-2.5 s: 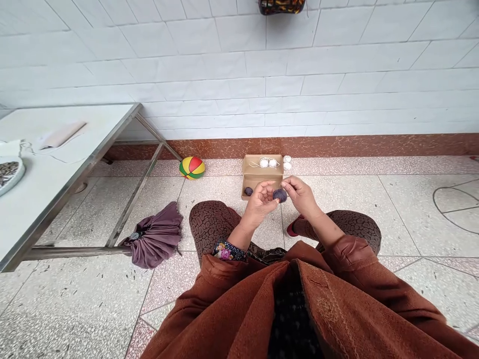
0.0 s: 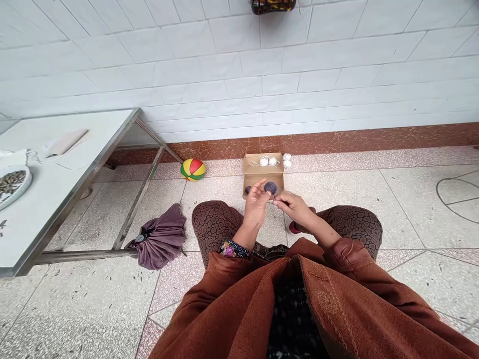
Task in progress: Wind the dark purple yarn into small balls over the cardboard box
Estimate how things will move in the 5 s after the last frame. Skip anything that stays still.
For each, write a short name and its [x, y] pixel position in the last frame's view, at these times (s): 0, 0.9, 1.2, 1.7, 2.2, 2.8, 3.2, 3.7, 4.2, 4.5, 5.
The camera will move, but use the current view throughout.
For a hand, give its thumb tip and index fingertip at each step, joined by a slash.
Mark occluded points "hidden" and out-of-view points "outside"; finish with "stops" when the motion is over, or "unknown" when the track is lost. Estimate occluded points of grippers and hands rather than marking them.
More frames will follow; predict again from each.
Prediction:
dark purple yarn ball: [270, 188] [273, 193] [284, 204] [279, 196] [282, 203] [274, 196] [276, 196] [285, 203] [279, 197] [271, 176] [277, 158]
left hand: [272, 191]/[265, 180] [278, 198]/[273, 189] [288, 210]/[284, 189] [280, 201]/[280, 189] [285, 210]/[279, 188] [280, 203]/[272, 193] [277, 203]/[271, 190] [285, 211]/[280, 193] [283, 207]/[277, 194] [274, 182]/[265, 172] [276, 166]/[274, 154]
right hand: [272, 202]/[276, 207] [278, 199]/[280, 203] [277, 196]/[280, 198] [282, 195]/[283, 200] [281, 195]/[281, 199] [277, 205]/[278, 207] [278, 202]/[279, 208] [283, 192]/[283, 198] [280, 198]/[280, 200] [275, 189]/[278, 197] [276, 140]/[277, 148]

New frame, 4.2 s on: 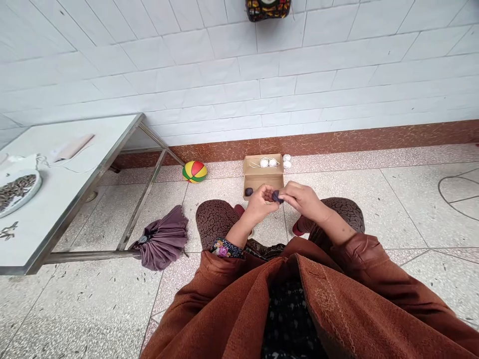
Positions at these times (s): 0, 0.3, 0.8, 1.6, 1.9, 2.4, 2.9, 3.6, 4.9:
dark purple yarn ball: [277, 196] [269, 176] [275, 159] [277, 151] [272, 152] [277, 153] [281, 159] [277, 159] [264, 154]
left hand: [281, 206]/[275, 194] [272, 181]/[263, 172] [275, 166]/[272, 155] [279, 156]/[273, 146] [276, 158]/[271, 149] [278, 158]/[276, 150] [284, 163]/[278, 157] [280, 160]/[275, 153] [268, 155]/[263, 153]
right hand: [278, 197]/[278, 199] [273, 189]/[277, 196] [274, 142]/[275, 149] [276, 151]/[279, 156] [275, 156]/[277, 161] [277, 155]/[280, 160] [279, 148]/[281, 153] [277, 150]/[279, 155] [268, 170]/[271, 174]

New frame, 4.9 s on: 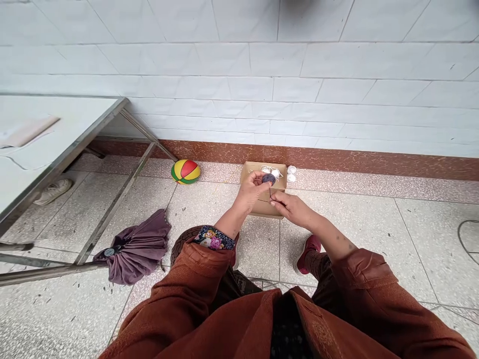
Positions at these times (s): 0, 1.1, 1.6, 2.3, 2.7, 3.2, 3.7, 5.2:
dark purple yarn ball: [269, 179] [283, 194] [285, 195] [279, 193] [266, 180] [278, 186] [284, 195] [276, 188]
left hand: [273, 183]/[267, 176] [285, 201]/[283, 191] [285, 202]/[282, 182] [281, 200]/[276, 191] [269, 182]/[261, 177] [280, 191]/[273, 181] [286, 202]/[281, 191] [276, 191]/[273, 184]
right hand: [270, 203]/[274, 207] [290, 180]/[290, 186] [283, 180]/[284, 185] [280, 182]/[283, 189] [267, 207]/[273, 213] [278, 191]/[278, 195] [286, 180]/[287, 187] [278, 194]/[276, 197]

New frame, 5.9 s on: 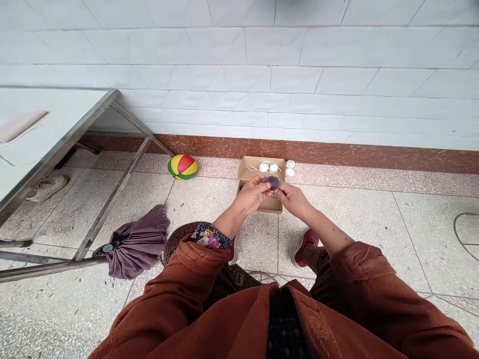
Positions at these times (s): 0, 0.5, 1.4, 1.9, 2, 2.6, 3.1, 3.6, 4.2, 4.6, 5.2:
dark purple yarn ball: [272, 183] [279, 189] [279, 189] [264, 176] [268, 181] [279, 188] [267, 182] [276, 186] [279, 190] [274, 184] [275, 192]
left hand: [272, 184]/[269, 179] [279, 193]/[276, 186] [281, 193]/[281, 180] [270, 181]/[266, 173] [274, 186]/[271, 178] [281, 191]/[284, 182] [272, 187]/[273, 176] [276, 188]/[278, 182] [283, 194]/[284, 181] [274, 187]/[279, 177] [278, 196]/[279, 184]
right hand: [274, 189]/[272, 193] [280, 179]/[280, 185] [285, 178]/[284, 184] unknown

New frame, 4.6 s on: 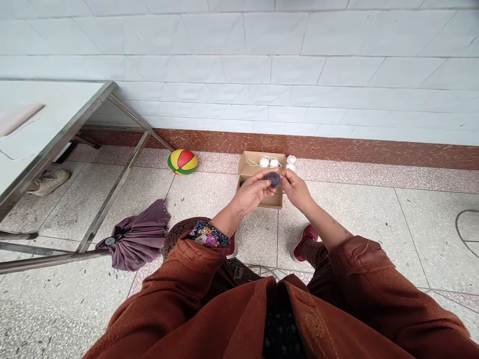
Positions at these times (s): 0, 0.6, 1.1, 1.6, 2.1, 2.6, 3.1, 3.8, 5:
dark purple yarn ball: [273, 179] [273, 187] [271, 181] [266, 182] [272, 180] [268, 182] [271, 184] [275, 189] [276, 193]
left hand: [272, 182]/[277, 172] [277, 191]/[277, 179] [271, 186]/[274, 176] [270, 188]/[270, 177] [272, 185]/[271, 178] [273, 188]/[270, 178] [271, 187]/[268, 180] [274, 193]/[271, 181] [276, 199]/[274, 186]
right hand: [277, 176]/[279, 182] [277, 181]/[277, 186] [274, 182]/[274, 185] [273, 188]/[274, 190] [274, 184]/[275, 189] [273, 189]/[270, 192] [274, 188]/[273, 191] [274, 183]/[275, 189] [277, 181]/[279, 187]

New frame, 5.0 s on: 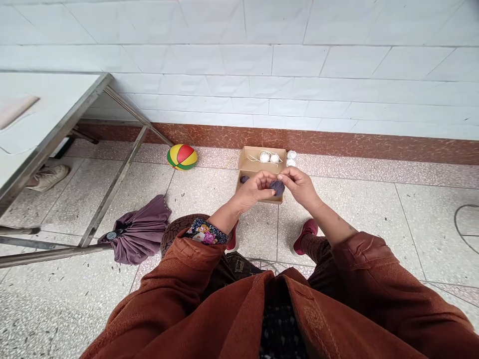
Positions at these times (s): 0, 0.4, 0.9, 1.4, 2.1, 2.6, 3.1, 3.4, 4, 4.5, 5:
dark purple yarn ball: [277, 187] [266, 179] [272, 181] [265, 178] [273, 183] [272, 187] [271, 177] [266, 181] [274, 185] [270, 186] [266, 178]
left hand: [276, 193]/[274, 180] [271, 185]/[264, 172] [272, 186]/[271, 175] [270, 183]/[265, 172] [272, 182]/[272, 177] [272, 187]/[272, 181] [271, 181]/[267, 173] [270, 186]/[265, 177] [274, 189]/[272, 177] [274, 194]/[269, 183] [267, 181]/[263, 175]
right hand: [277, 175]/[280, 181] [267, 193]/[268, 197] [274, 181]/[275, 186] [268, 197]/[266, 199] [275, 176]/[279, 182] [274, 175]/[276, 179] [263, 188]/[263, 190] [270, 192]/[273, 196] [275, 179]/[275, 180] [274, 185]/[273, 188] [270, 189]/[271, 194]

